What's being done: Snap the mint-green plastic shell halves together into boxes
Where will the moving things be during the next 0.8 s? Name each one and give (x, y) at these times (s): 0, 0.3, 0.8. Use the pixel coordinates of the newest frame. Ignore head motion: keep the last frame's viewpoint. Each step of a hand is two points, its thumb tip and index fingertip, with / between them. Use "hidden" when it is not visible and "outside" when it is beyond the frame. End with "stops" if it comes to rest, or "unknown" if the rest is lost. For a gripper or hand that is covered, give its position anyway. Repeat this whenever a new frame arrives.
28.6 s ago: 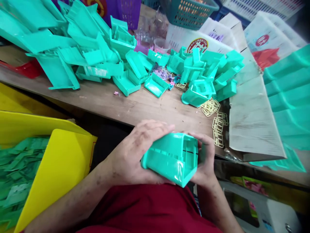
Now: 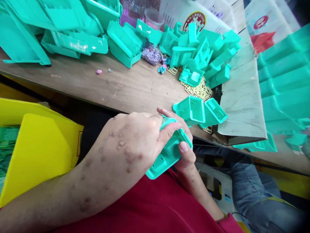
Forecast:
mint-green plain shell half: (162, 159) (166, 151) (167, 147)
mint-green tabbed shell half: (180, 134) (190, 137) (191, 145)
left hand: (165, 134)/(172, 130) (180, 146)/(189, 125) (173, 145)/(186, 118)
right hand: (174, 150)/(164, 114) (173, 162)/(182, 113) (164, 157)/(183, 113)

